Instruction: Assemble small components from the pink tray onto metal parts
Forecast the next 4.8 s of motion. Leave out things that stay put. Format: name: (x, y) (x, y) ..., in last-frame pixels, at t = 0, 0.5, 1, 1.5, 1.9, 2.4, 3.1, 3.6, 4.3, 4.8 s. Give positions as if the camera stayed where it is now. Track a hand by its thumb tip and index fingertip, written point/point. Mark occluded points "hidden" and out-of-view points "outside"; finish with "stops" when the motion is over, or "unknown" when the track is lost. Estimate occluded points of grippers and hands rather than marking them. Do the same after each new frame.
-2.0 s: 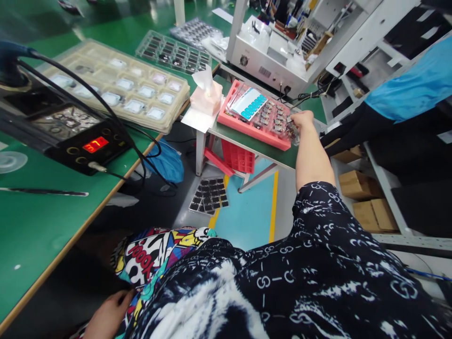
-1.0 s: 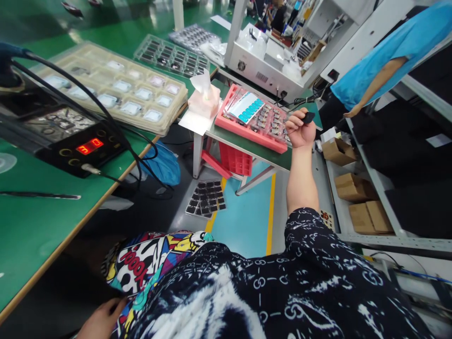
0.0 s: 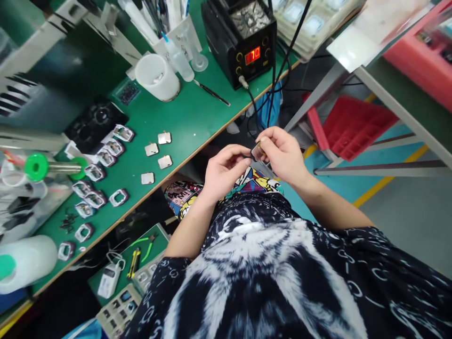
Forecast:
small black display module with metal back: (258, 152) (253, 158) (248, 162) (248, 172) (247, 175) (249, 174) (246, 174) stops
left hand: (254, 161)/(250, 154) (254, 166)/(255, 157) (251, 164)/(254, 162) (253, 176)/(251, 175) (252, 179)/(247, 183) (252, 177)/(250, 171) (250, 177)/(248, 171) (250, 175)/(248, 171) (247, 173)/(247, 172) (244, 172)/(244, 174)
right hand: (255, 135)/(261, 142) (256, 144)/(254, 148) (252, 148)/(250, 153) (250, 162)/(247, 166) (247, 166)/(245, 170) (252, 165)/(249, 169) (247, 165)/(245, 168) stops

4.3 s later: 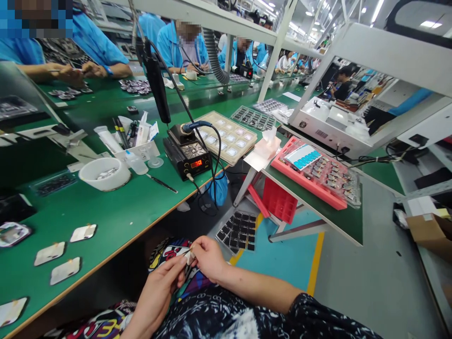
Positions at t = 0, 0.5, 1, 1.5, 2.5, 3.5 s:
small black display module with metal back: (189, 257) (188, 257) (187, 262) (186, 266) (183, 261) (205, 246)
left hand: (189, 260)/(191, 258) (186, 259)/(188, 261) (185, 265)/(189, 266) (185, 269)/(187, 271) (181, 267)/(176, 279) (166, 281)/(159, 286)
right hand: (193, 247)/(191, 249) (191, 246)/(188, 249) (189, 252)/(187, 254) (187, 263)/(184, 263) (180, 257)/(185, 259) (199, 244)/(206, 244)

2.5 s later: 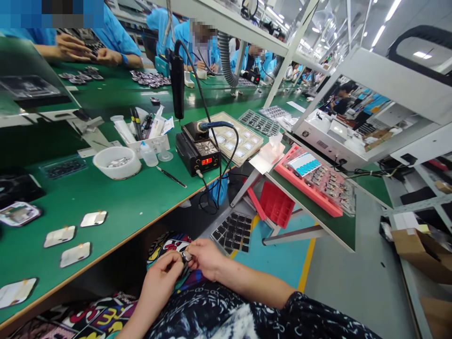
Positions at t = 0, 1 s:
small black display module with metal back: (186, 255) (208, 242)
left hand: (184, 260)/(178, 272) (172, 273)/(164, 277)
right hand: (182, 251)/(187, 254) (202, 239)/(208, 240)

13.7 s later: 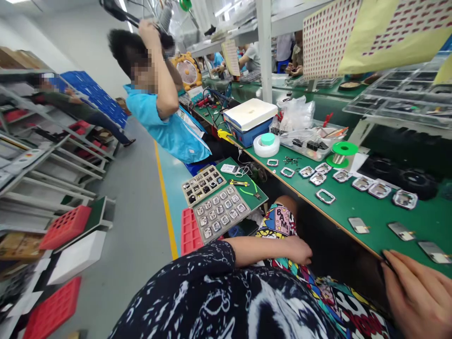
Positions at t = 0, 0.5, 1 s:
left hand: (312, 264)/(304, 261) (343, 272)/(335, 272) (341, 273)/(331, 269)

